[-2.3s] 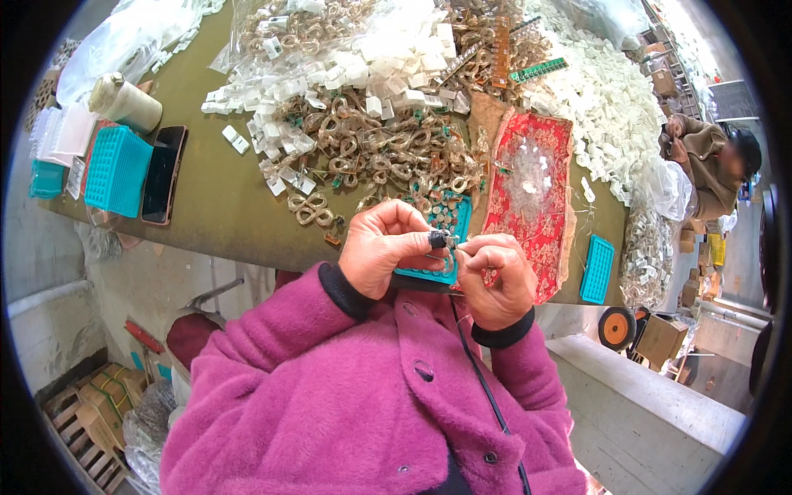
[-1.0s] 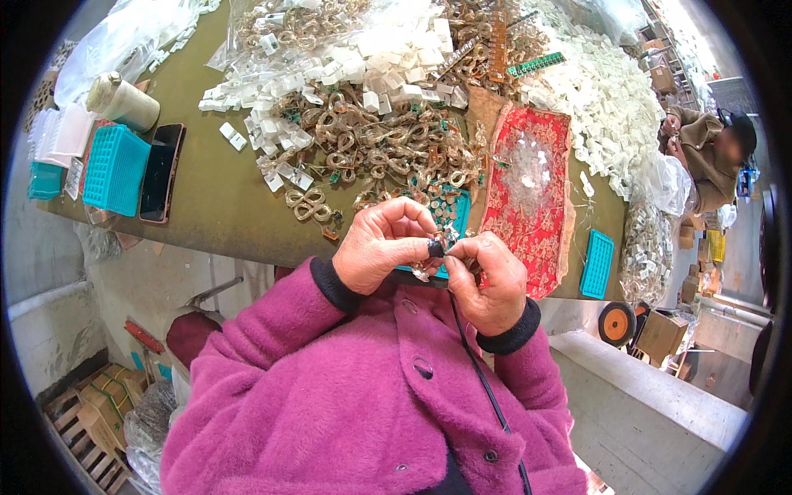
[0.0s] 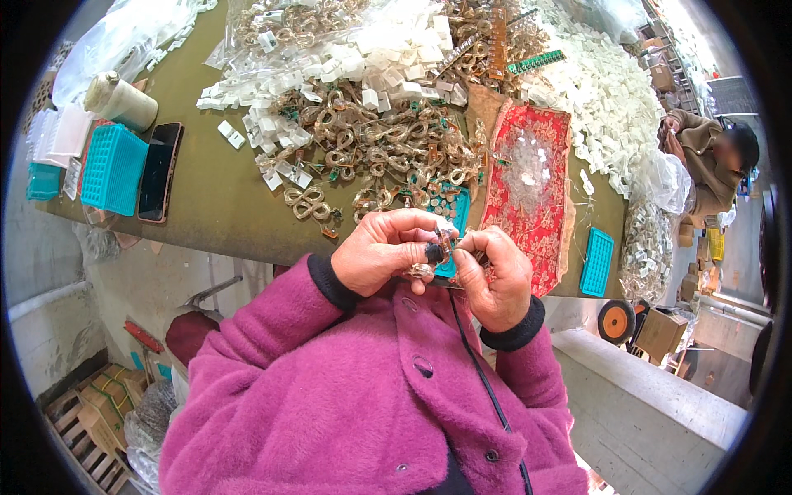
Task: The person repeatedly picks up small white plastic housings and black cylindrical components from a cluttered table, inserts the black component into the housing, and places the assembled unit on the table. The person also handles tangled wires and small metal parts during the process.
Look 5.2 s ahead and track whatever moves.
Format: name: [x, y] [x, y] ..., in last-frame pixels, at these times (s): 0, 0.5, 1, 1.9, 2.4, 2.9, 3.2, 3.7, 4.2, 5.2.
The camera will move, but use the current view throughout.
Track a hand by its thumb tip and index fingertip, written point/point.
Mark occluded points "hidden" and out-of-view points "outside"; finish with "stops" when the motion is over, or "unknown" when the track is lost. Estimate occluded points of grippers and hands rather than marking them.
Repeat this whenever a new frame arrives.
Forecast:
coiled wire bundle with small circuit board: [422, 271] [430, 281] [443, 288] [447, 282] [450, 277] [448, 286] [443, 289] [441, 282] [429, 294] [431, 288]
coiled wire bundle with small circuit board: [479, 257] [481, 266] [483, 266] [485, 260] [485, 258] [482, 258] [480, 279] [483, 260] [473, 277] [472, 272]
left hand: [434, 248]/[449, 229] [429, 252]/[434, 237] [430, 262]/[433, 240] [430, 257]/[431, 235] [432, 256]/[435, 232] [435, 263]/[443, 243] [430, 262]/[441, 241] [431, 256]/[441, 233] [428, 266]/[449, 249] [437, 261]/[439, 234]
right hand: [459, 254]/[464, 250] [456, 263]/[460, 259] [460, 269]/[458, 267] [465, 260]/[462, 256] [464, 260]/[463, 256] [457, 258]/[457, 254] [472, 245]/[463, 250] [450, 255]/[452, 245] [458, 233]/[452, 222] [476, 235]/[473, 224]

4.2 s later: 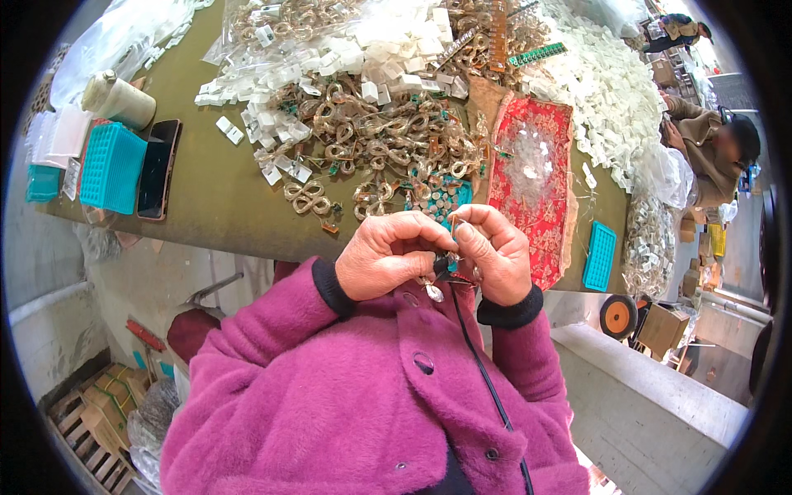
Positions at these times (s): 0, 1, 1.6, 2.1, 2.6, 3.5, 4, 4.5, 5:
coiled wire bundle with small circuit board: [431, 288] [434, 282] [417, 291] [416, 292] [433, 293] [421, 297] [424, 291] [320, 238] [240, 220]
coiled wire bundle with small circuit board: [475, 271] [475, 266] [489, 251] [493, 266] [473, 263] [469, 281] [487, 269] [545, 222] [555, 219]
left hand: [430, 260]/[451, 243] [439, 255]/[441, 227] [436, 262]/[444, 241] [439, 272]/[448, 253] [426, 263]/[435, 243] [425, 261]/[433, 234] [434, 268]/[439, 247] [296, 214]/[291, 193] [211, 217]/[206, 192]
right hand: [460, 227]/[454, 216] [478, 228]/[475, 217] [457, 265]/[460, 233] [466, 285]/[458, 279] [458, 274]/[451, 235] [449, 288]/[454, 215] [458, 271]/[463, 255] [536, 220]/[542, 205] [576, 201]/[573, 188]

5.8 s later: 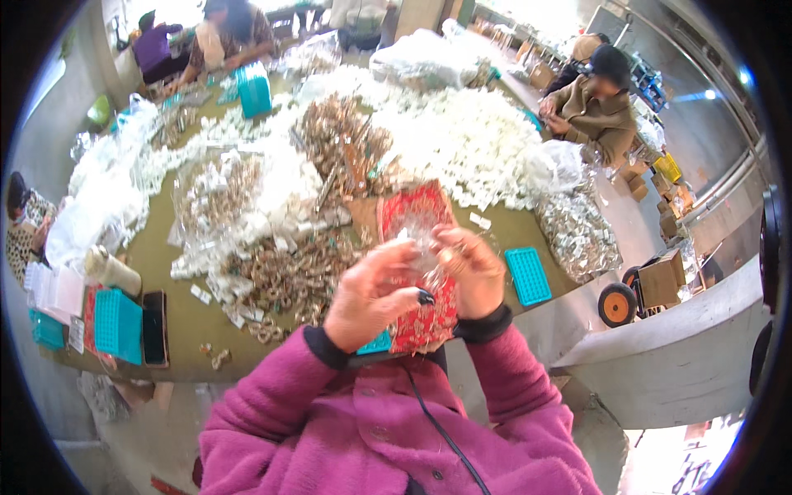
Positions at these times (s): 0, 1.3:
coiled wire bundle with small circuit board: [448, 257] [415, 299]
left hand: [405, 293]/[409, 253] [385, 276]/[395, 266]
right hand: [441, 255]/[441, 236] [426, 292]/[418, 292]

